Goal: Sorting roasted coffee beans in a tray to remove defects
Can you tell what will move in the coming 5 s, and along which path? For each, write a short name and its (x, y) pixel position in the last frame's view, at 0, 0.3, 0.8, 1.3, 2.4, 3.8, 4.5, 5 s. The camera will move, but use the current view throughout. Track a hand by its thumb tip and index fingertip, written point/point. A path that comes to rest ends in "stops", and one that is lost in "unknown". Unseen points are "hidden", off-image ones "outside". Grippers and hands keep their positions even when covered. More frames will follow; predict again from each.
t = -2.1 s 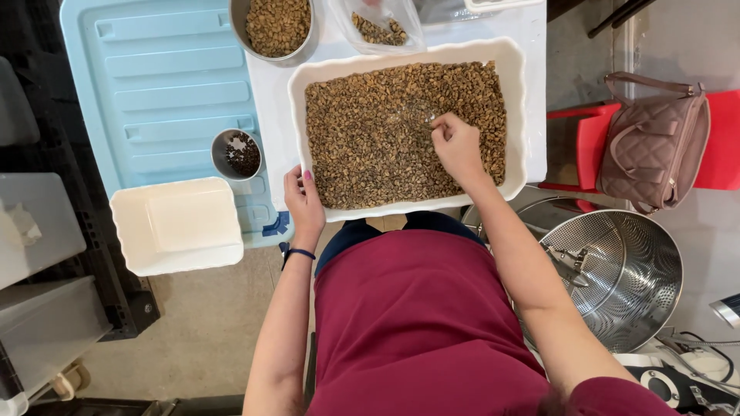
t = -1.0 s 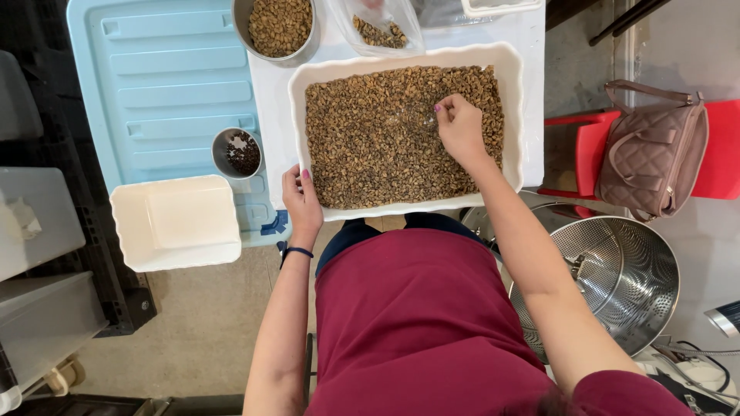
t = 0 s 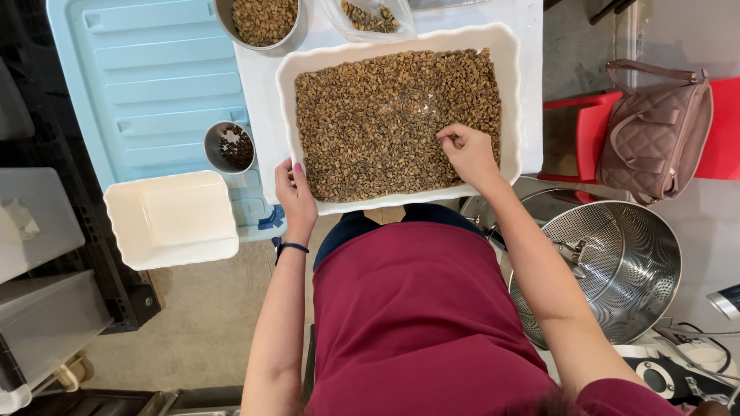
right hand: (448, 142)/(438, 139) (437, 160)/(430, 156) (441, 163)/(435, 162) (433, 172)/(428, 166) (426, 156)/(423, 151) (397, 163)/(387, 174) (359, 178)/(352, 176) (358, 181)/(358, 174)

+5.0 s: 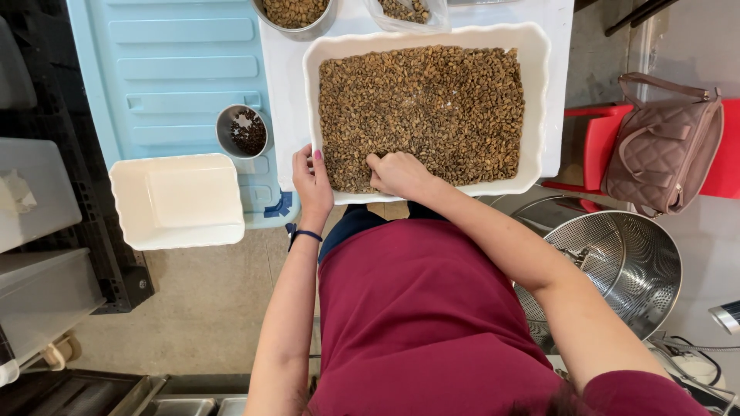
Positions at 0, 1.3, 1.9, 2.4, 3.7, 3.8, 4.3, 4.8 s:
right hand: (376, 173)/(375, 166) (355, 170)/(353, 167) (404, 158)/(397, 169) (396, 144)/(383, 144) (401, 137)/(399, 138) (405, 136)/(404, 137) (412, 158)/(404, 163) (402, 165)/(402, 165)

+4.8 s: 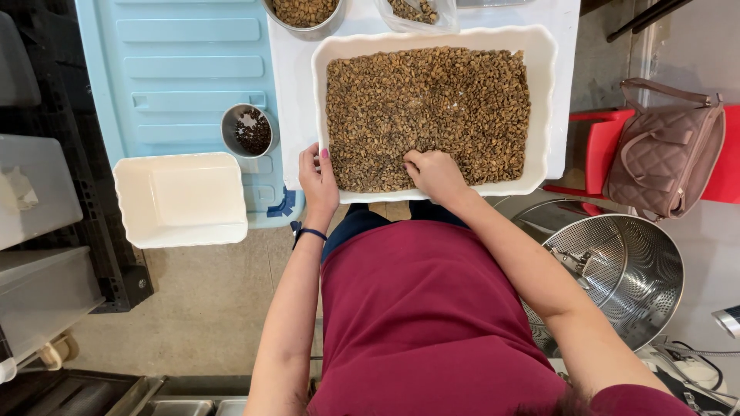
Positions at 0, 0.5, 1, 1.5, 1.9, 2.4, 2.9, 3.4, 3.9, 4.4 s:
right hand: (407, 164)/(408, 163) (418, 157)/(410, 166) (390, 179)/(385, 179) (388, 175)/(385, 174) (407, 146)/(402, 155) (387, 187)/(380, 190) (376, 181)/(376, 180) (392, 162)/(391, 164) (426, 152)/(421, 162) (396, 180)/(388, 180)

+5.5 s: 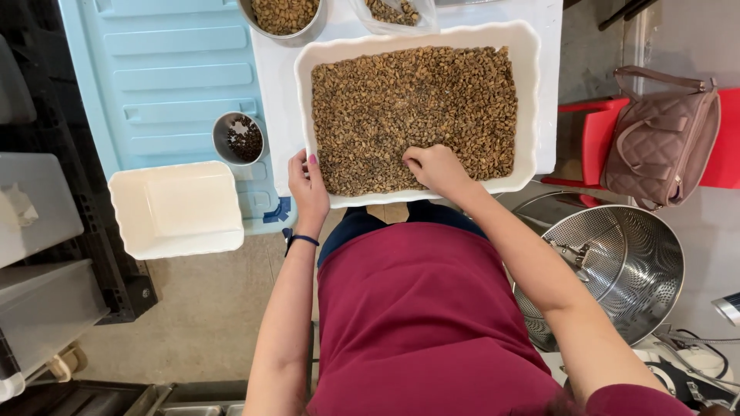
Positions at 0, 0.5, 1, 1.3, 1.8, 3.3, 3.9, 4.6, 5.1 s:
right hand: (410, 160)/(403, 160) (405, 162)/(401, 160) (417, 154)/(413, 168) (400, 164)/(395, 168) (395, 168)/(394, 167) (393, 134)/(387, 127) (392, 129)/(388, 128) (387, 133)/(387, 133) (355, 98)/(356, 110)

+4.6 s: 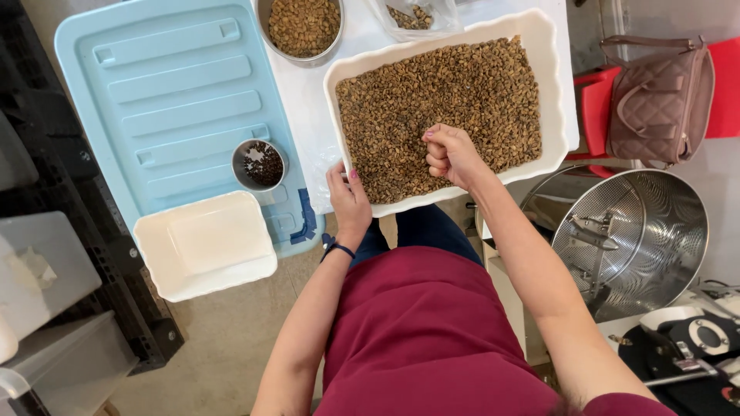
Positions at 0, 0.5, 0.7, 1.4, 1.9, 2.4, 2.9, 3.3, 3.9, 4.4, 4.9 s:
left hand: (351, 171)/(347, 163) (349, 171)/(346, 164) (350, 173)/(351, 170) (353, 174)/(352, 176) (324, 190)/(323, 180) (331, 182)/(330, 176) (334, 179)/(335, 172) (347, 169)/(344, 162) (345, 171)/(343, 167) stops
right hand: (425, 135)/(425, 135) (393, 106)/(397, 117) (327, 32)/(330, 54) (477, 83)/(477, 64) (429, 140)/(427, 111) (431, 157)/(418, 141) (489, 147)/(490, 137) (444, 127)/(439, 124) (444, 128)/(439, 129) (457, 145)/(445, 135) (449, 148)/(444, 141)

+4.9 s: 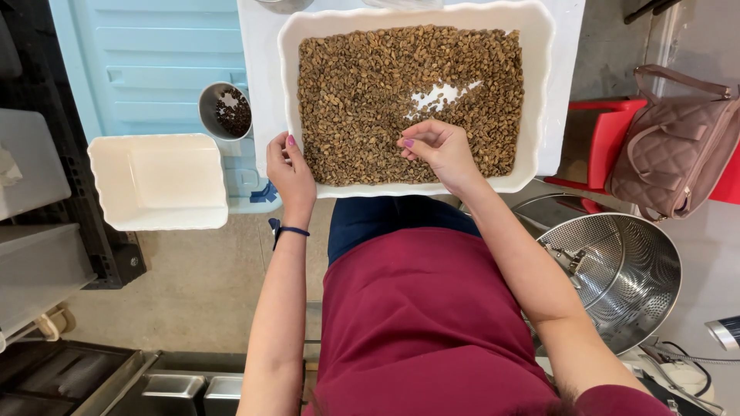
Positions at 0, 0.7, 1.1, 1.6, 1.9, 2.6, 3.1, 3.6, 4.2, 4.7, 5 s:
right hand: (405, 143)/(402, 133) (357, 142)/(354, 143) (347, 107)/(338, 108) (336, 103)/(333, 104) (337, 106)/(332, 100) (332, 104)/(331, 99) (344, 90)/(341, 94) (327, 95)/(320, 94) (374, 94)/(374, 106) (345, 89)/(339, 78) (340, 88)/(338, 88)

